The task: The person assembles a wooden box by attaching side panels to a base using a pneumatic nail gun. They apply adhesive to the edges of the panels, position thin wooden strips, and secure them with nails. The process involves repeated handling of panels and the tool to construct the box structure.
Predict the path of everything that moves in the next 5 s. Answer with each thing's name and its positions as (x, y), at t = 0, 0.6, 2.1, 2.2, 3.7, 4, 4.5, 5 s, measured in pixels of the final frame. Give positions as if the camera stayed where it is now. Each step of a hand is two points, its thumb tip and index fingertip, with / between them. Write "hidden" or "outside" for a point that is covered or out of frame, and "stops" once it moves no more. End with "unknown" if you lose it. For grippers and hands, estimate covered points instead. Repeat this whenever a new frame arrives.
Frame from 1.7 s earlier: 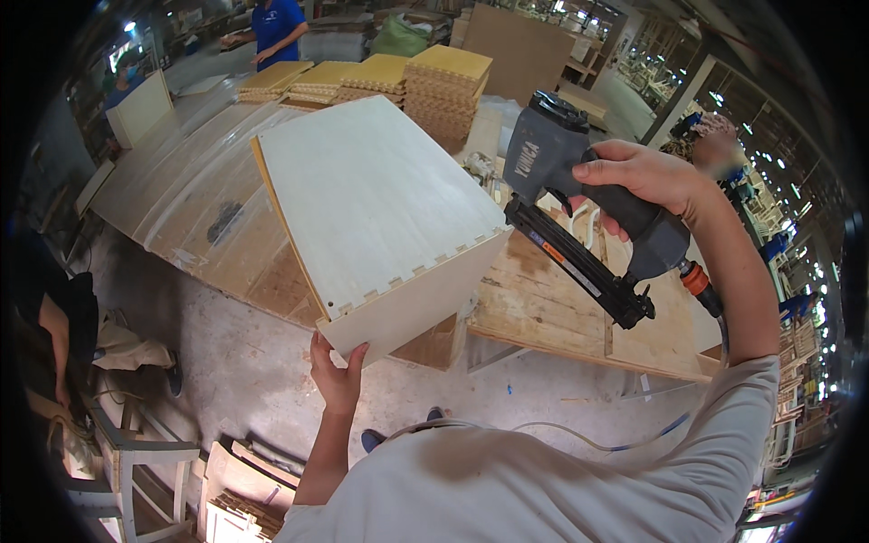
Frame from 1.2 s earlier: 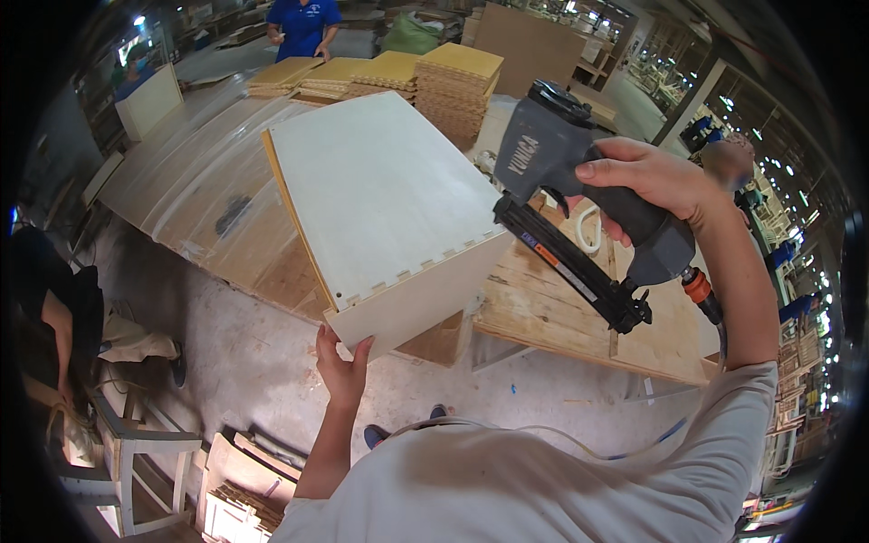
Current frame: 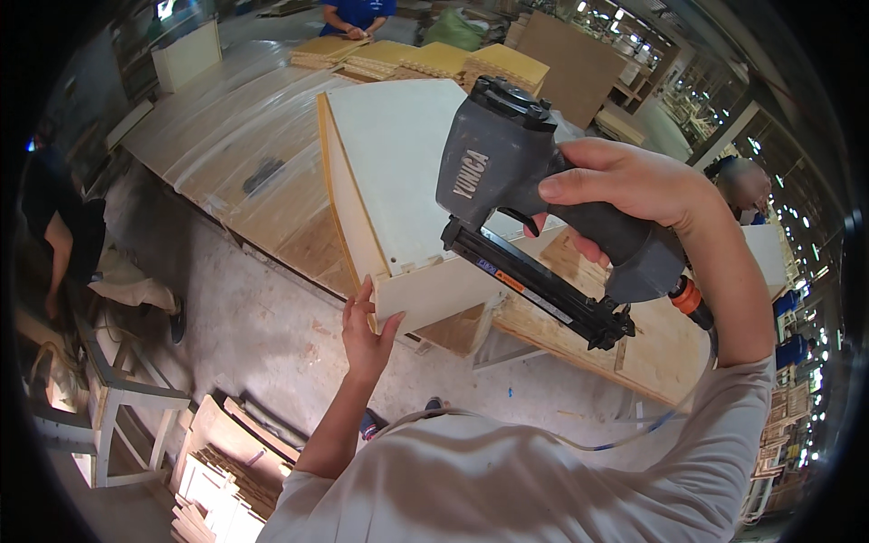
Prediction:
white wooden drawer box: (401, 204) (391, 199) (418, 201) (416, 200) (419, 212) (420, 216) (433, 218) (423, 208)
gray pneumatic nail gun: (546, 204) (522, 211) (582, 317) stops
white plastic glue bag: hidden hidden hidden hidden (523, 218) (582, 252) (557, 229) (417, 260)
left hand: (398, 315)/(374, 310) (404, 313)/(379, 308) (319, 176)/(329, 178) (316, 168)/(328, 170) (303, 221)/(292, 222) (308, 232)/(295, 225) (352, 255)/(322, 217) (360, 251)/(329, 220)
right hand: (543, 192)/(540, 203) (524, 207)/(525, 215) (499, 297)/(493, 287) (496, 295)/(490, 286) (522, 216)/(521, 218) (598, 246)/(584, 235) (575, 212)/(561, 199) (415, 261)/(419, 237)

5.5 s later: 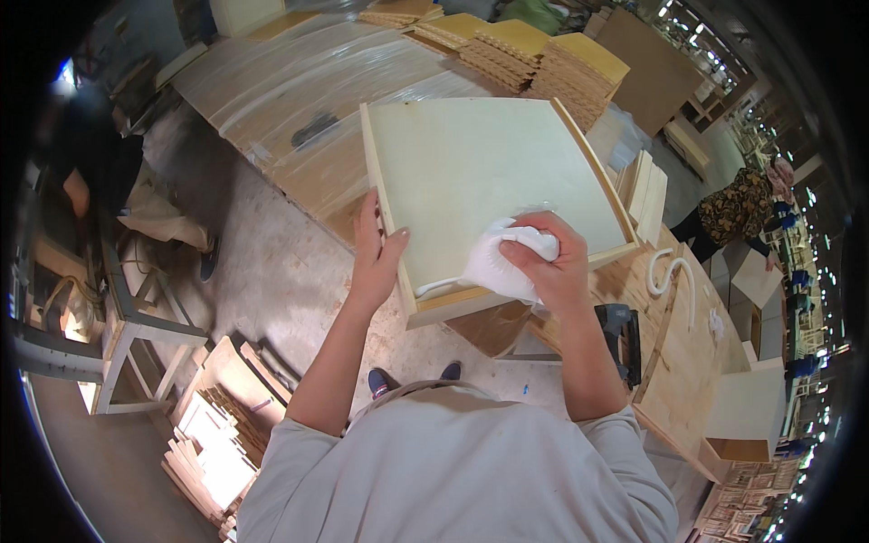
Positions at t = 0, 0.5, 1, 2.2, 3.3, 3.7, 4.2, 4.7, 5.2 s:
white wooden drawer box: (489, 201) (477, 202) (485, 204) (471, 203) (472, 200) (467, 194) stops
white plastic glue bag: (508, 259) (612, 241) (654, 229) (592, 237) (584, 223) stops
thin wooden strip: hidden hidden hidden (648, 198) (648, 207) (650, 173) (563, 175) (625, 162) (569, 155)
left hand: (403, 232)/(378, 190) (392, 234)/(368, 189) (389, 232)/(362, 192) (362, 231)/(337, 193) (351, 230)/(329, 198) (522, 218)/(502, 161) (570, 173)/(578, 152) (592, 202)/(578, 177) (590, 199)/(556, 161)
right hand: (504, 247)/(512, 228) (601, 227)/(607, 216) (644, 215)/(648, 208) (596, 232)/(586, 224) (626, 239)/(621, 241) (643, 272)/(650, 253) (590, 324)/(605, 291) (661, 260)/(672, 243) (648, 238)/(661, 217)

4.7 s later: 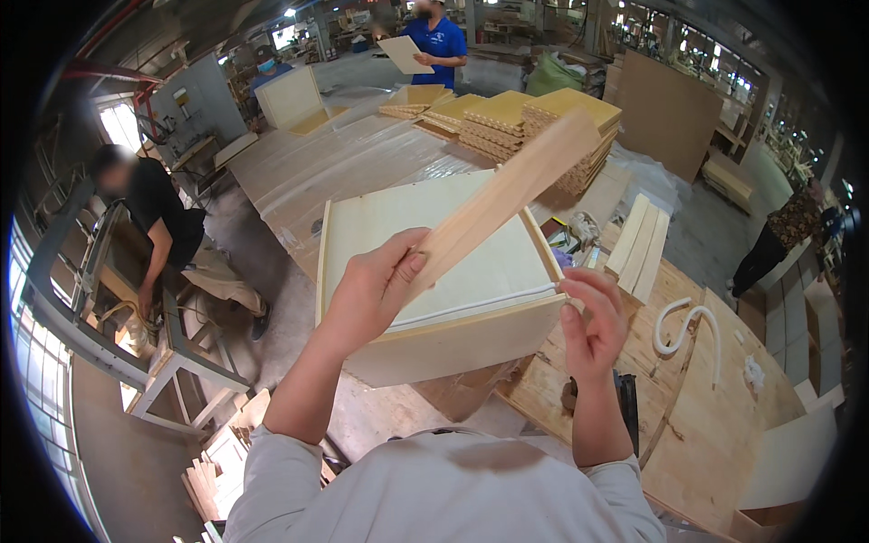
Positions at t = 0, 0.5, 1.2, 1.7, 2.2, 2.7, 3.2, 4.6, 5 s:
thin wooden strip: (489, 210) (434, 220) (391, 265) (429, 308) (427, 313) (403, 297) (402, 294) (387, 291) (395, 288)
left hand: (421, 258)/(427, 239) (434, 256)/(423, 229) (479, 359)/(482, 337) (443, 329)/(424, 294) (427, 338)/(424, 302) (380, 311)/(383, 288) (379, 311)/(381, 290) (323, 291)/(312, 274) (363, 299)/(361, 276)
right hand: (560, 308)/(566, 285) (525, 285)/(531, 257) (500, 275)/(485, 250) (508, 290)/(492, 279) (502, 307)/(487, 295) (461, 309)/(446, 298) (458, 308)/(445, 298) (461, 309)/(455, 295) (466, 299)/(461, 287)

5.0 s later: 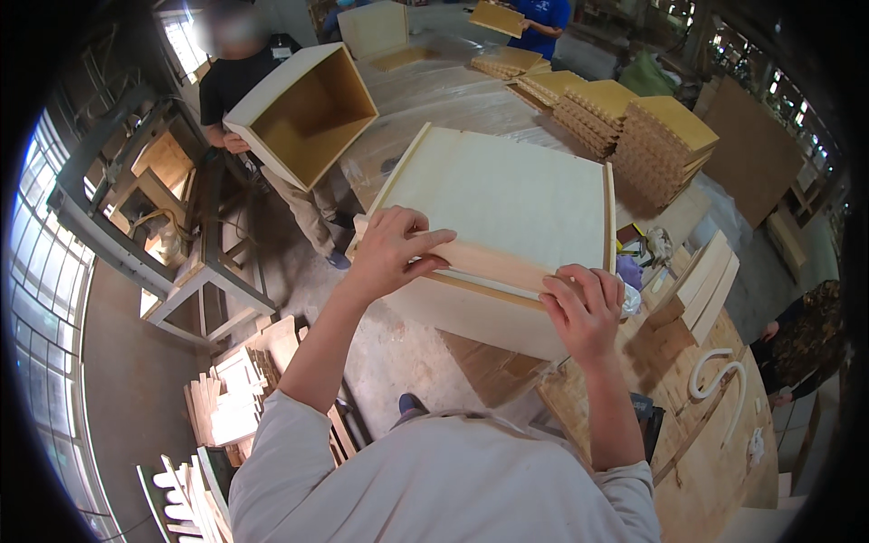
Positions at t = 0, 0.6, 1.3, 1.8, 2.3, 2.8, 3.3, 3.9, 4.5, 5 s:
thin wooden strip: (482, 261) (502, 203) (483, 115) (553, 150) (564, 146) (538, 139) (453, 142) (537, 163) (479, 246) (465, 261)
left hand: (442, 263)/(446, 237) (405, 212)/(423, 196) (407, 165)/(412, 149) (506, 218)/(500, 182) (518, 231)/(514, 177) (514, 211)/(507, 171) (467, 151)/(461, 152) (452, 202)/(462, 156) (453, 255)/(459, 222) (440, 268)/(443, 243)
right hand: (554, 293)/(555, 281) (582, 287)/(581, 281) (568, 276)/(572, 268) (544, 166)/(536, 162) (609, 115)/(590, 124) (633, 104)/(628, 107) (496, 249)/(519, 205) (603, 220)/(616, 183) (560, 290)/(561, 263) (542, 295)/(536, 272)

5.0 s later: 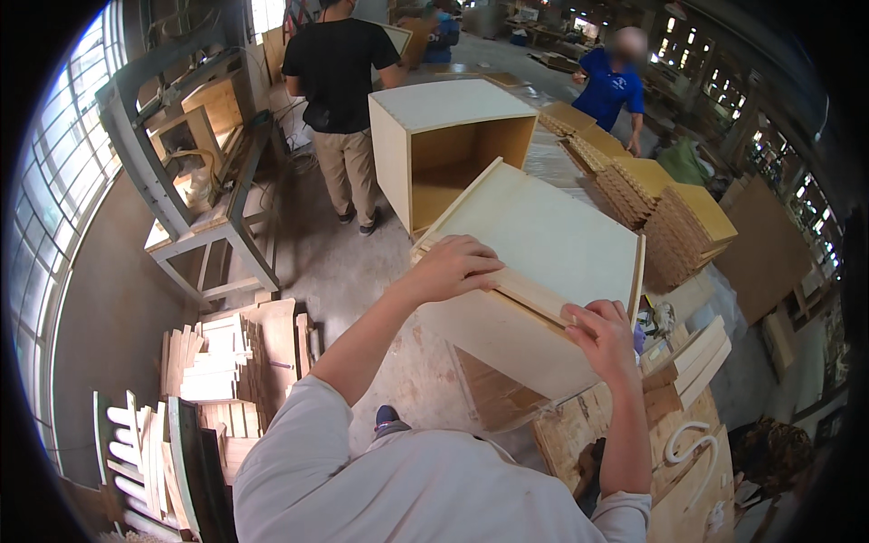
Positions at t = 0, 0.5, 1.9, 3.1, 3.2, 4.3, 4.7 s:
gray pneumatic nail gun: (592, 468) (592, 468) (592, 468) (592, 468) (592, 468) (640, 476) (569, 414)
thin wooden strip: (516, 286) (520, 293) (512, 279) (514, 278) (514, 280) (496, 253) (504, 252)
left hand: (492, 287)/(499, 266) (489, 304)/(498, 270) (477, 283)/(480, 264) (471, 271)/(474, 258) (473, 268)/(477, 257) (547, 286)/(537, 293) (543, 280)/(533, 287)
right hand: (573, 332)/(574, 311) (570, 337)/(571, 317) (586, 278)/(620, 255) (588, 284)/(622, 271) (596, 285)/(629, 273) (626, 482)/(642, 470) (562, 438)/(556, 441)

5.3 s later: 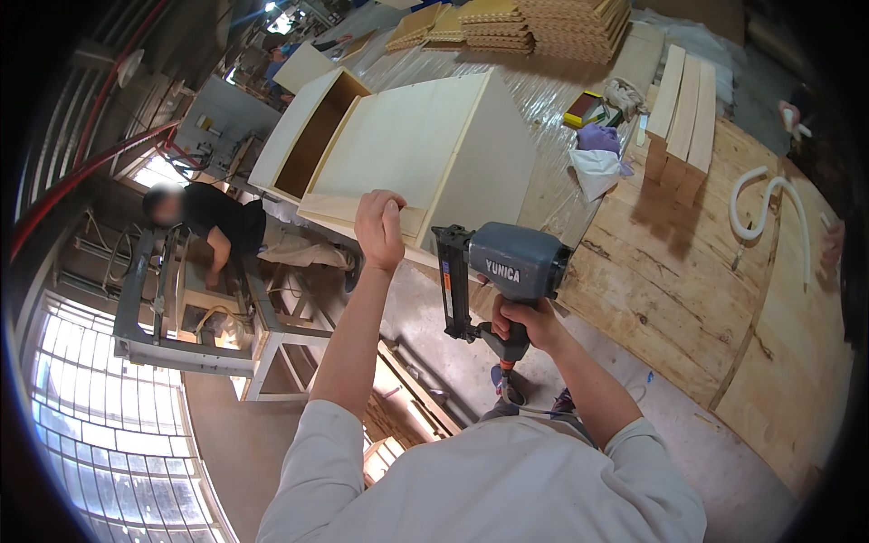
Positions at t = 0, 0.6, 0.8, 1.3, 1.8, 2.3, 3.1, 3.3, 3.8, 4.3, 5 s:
white wooden drawer box: (418, 163) (423, 166) (433, 175) (431, 185) (432, 191) (450, 190) (445, 186) (445, 187) (441, 186) (442, 186) (434, 193)
gray pneumatic nail gun: (500, 278) (533, 285) (615, 323) (570, 306) (560, 305) (551, 306) (510, 290) (499, 308) (462, 311) (458, 311) (441, 325)
thin wooden strip: (353, 210) (358, 210) (402, 211) (421, 226) (423, 225) (444, 207) (456, 189) (468, 185) (459, 189) stops
left hand: (393, 202)/(401, 205) (397, 192)/(404, 199) (467, 168)/(463, 174) (483, 230)/(494, 203) (485, 227)/(497, 202) (476, 221)/(481, 191) (438, 222)/(442, 199) (439, 228)/(441, 202) (409, 245)/(406, 220) (413, 244)/(410, 219) (384, 222)/(396, 210)
right hand: (502, 307)/(504, 317) (527, 320)/(527, 328) (600, 354)/(594, 357) (531, 341)/(542, 323) (524, 326)/(537, 308) (535, 321)/(536, 320) (505, 300)/(505, 309) (504, 309)/(502, 318) (456, 329)/(459, 334) (451, 328)/(454, 331) (440, 338)/(444, 342)

